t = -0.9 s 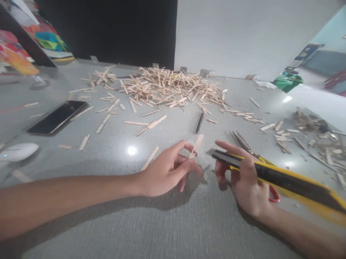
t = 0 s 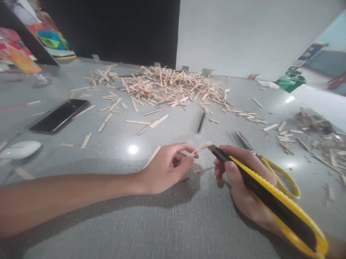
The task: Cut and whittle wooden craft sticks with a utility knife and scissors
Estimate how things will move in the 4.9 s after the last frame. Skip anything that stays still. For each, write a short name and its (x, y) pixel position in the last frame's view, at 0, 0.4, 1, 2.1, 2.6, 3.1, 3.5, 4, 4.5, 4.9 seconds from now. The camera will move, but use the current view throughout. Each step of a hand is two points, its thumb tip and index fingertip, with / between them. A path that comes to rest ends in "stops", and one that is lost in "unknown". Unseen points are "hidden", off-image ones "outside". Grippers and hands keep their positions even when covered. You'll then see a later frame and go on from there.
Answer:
yellow and black utility knife: (265, 194) (249, 194) (258, 203) (248, 192) (250, 192) (248, 194) (247, 195) (250, 197) (245, 198) (245, 197)
wooden craft stick: (198, 150) (188, 153) (193, 144) (194, 149) stops
left hand: (198, 158)/(199, 162) (200, 159)/(196, 168) (201, 158)/(196, 159) (196, 164)/(194, 162) (197, 163)/(195, 162) (197, 164)/(195, 158) (198, 165)/(196, 160) (196, 163)/(197, 158) (197, 163)/(195, 159) (196, 166)/(194, 160)
right hand: (224, 160)/(218, 151) (209, 164)/(204, 159) (214, 173)/(213, 161) (207, 170)/(208, 165) (209, 168)/(210, 163) unknown

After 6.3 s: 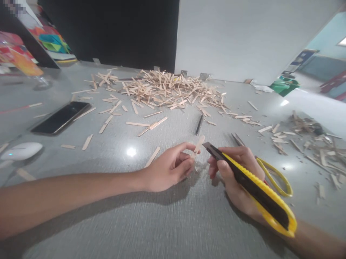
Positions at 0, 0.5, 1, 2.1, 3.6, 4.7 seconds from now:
yellow and black utility knife: (251, 187) (251, 195) hidden (257, 198) (243, 179) (247, 177)
wooden craft stick: (198, 147) (198, 147) (198, 148) (200, 147) (201, 164) (203, 158)
left hand: (199, 159)/(199, 157) (200, 160)/(197, 157) (199, 160)/(199, 159) (200, 158)/(199, 156) (192, 165)/(196, 170) (188, 164)/(190, 167)
right hand: (217, 161)/(221, 158) (212, 169)/(215, 167) unknown

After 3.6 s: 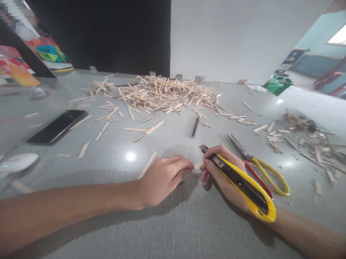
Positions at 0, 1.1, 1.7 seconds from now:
left hand: (189, 169)/(193, 174) (185, 167)/(188, 171) (198, 174)/(195, 173)
right hand: (203, 158)/(207, 161) (209, 151)/(213, 154) (208, 157)/(212, 156)

